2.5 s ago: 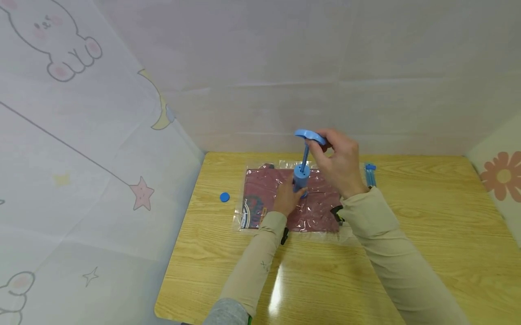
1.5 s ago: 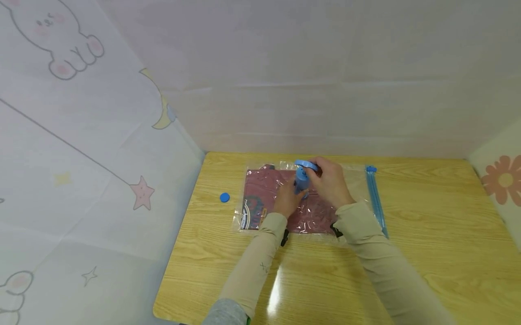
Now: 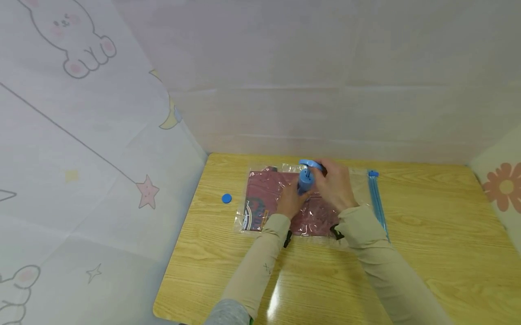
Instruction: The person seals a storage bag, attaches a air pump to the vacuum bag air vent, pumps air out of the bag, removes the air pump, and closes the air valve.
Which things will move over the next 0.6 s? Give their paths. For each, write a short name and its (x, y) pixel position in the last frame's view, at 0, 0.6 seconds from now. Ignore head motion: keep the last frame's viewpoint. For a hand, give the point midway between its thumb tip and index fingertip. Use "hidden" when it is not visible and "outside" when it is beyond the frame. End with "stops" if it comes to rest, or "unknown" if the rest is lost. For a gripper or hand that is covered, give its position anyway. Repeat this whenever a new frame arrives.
right hand: (317, 166) (321, 152)

